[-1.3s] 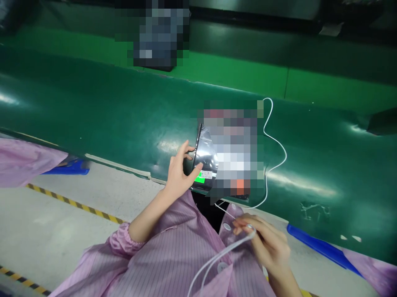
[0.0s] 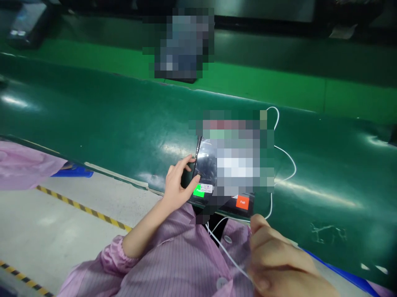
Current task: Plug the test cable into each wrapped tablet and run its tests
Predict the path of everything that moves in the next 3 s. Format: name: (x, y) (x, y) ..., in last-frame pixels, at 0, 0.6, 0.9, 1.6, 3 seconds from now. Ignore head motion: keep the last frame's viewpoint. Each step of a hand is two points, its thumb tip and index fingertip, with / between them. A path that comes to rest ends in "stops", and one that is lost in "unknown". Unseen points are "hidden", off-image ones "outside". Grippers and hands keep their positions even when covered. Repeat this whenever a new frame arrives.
white earphone test cable: (271, 202) (265, 203) (268, 192) (284, 165) (277, 171)
wrapped black tablet with two labels: (226, 167) (225, 170) (221, 174) (223, 171) (223, 169)
left hand: (196, 174)/(194, 156) (196, 175)/(194, 156) (195, 175)/(196, 158) (194, 172)/(200, 157) (217, 209)/(196, 157)
right hand: (265, 296)/(246, 288) (230, 251)/(214, 224) (264, 123)/(258, 126) (251, 119)/(259, 125) (246, 123)/(259, 124)

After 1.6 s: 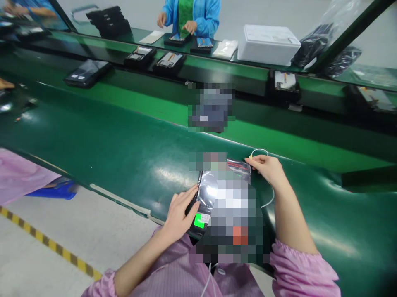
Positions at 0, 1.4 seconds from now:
left hand: (195, 201)/(201, 187) (215, 243)/(199, 187)

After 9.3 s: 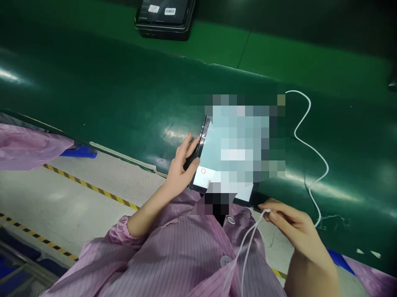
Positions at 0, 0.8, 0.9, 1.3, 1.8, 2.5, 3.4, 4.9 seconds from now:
white earphone test cable: (312, 194) (311, 190) (311, 190) (311, 190) (311, 194) (298, 172) (333, 168) (332, 180)
wrapped black tablet with one label: (231, 155) (231, 153) (232, 153) (233, 155) (232, 154) (232, 159) (239, 152) outside
wrapped black tablet with two labels: (166, 10) (166, 10) (166, 10) (166, 10) (166, 10) (166, 10) (166, 10) outside
left hand: (198, 158)/(193, 132) (205, 169)/(194, 133) (202, 167)/(193, 133) (203, 180)/(195, 134) (203, 183)/(197, 135) (218, 203)/(197, 148) (217, 181)/(212, 134) (260, 17)/(252, 28)
right hand: (266, 211)/(255, 209) (267, 207)/(261, 200) (269, 208)/(262, 201) (277, 210)/(267, 207) (286, 152)/(276, 157) (271, 94)/(270, 104) outside outside

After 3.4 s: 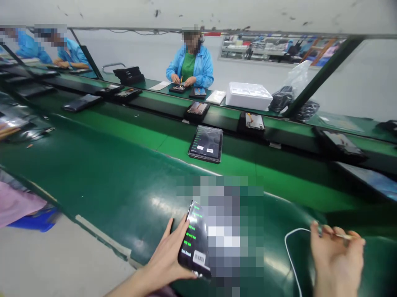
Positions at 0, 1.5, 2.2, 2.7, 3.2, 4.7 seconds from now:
white earphone test cable: (290, 260) (293, 276) (294, 287) outside (279, 267) (276, 259)
wrapped black tablet with one label: (211, 235) (293, 172) (293, 172) (293, 172) (293, 172) hidden
wrapped black tablet with two labels: (207, 143) (224, 145) (190, 245) (184, 246) (191, 238) (203, 236)
left hand: (193, 276)/(187, 216) (214, 149)/(213, 150) (182, 285)/(184, 279) (165, 239)/(172, 231) (178, 245)/(181, 219) outside/(166, 239)
right hand: (344, 223)/(341, 229) (360, 234)/(343, 229) (317, 219)/(322, 229) (323, 244)/(319, 261) (239, 192)/(244, 204) (226, 187)/(233, 193)

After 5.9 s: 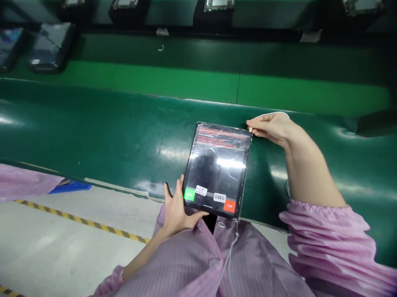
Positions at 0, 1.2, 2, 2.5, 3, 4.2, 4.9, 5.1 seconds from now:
white earphone test cable: (287, 190) (297, 222) (285, 223) (289, 207) (291, 198) (272, 187) (271, 210) (269, 206)
wrapped black tablet with two labels: (217, 169) (213, 192) (221, 185) (220, 208) (215, 216) (231, 230) (219, 231) (214, 230)
left hand: (208, 210)/(177, 178) (206, 207)/(180, 176) (211, 200)/(187, 176) (217, 203)/(190, 178) (219, 203)/(191, 180) (212, 197)/(193, 182) (199, 193)/(186, 174) (206, 195)/(186, 175)
right hand: (241, 124)/(248, 125) (242, 263)/(235, 261) (268, 292)/(250, 289) unknown

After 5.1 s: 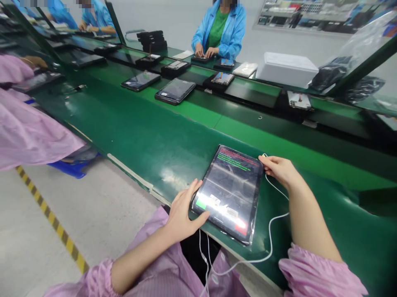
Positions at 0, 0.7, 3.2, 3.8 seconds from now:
white earphone test cable: (270, 247) (269, 244) (298, 249) (282, 248)
wrapped black tablet with two labels: (228, 193) (227, 181) (304, 124) (304, 124)
wrapped black tablet with two labels: (176, 90) (176, 90) (209, 128) (218, 183)
left hand: (206, 211)/(196, 179) (209, 227)/(203, 191) (202, 160)/(194, 161) (191, 221)/(186, 176)
right hand: (252, 156)/(259, 164) (255, 156)/(258, 163) (324, 218)/(329, 222) (260, 152)/(262, 163)

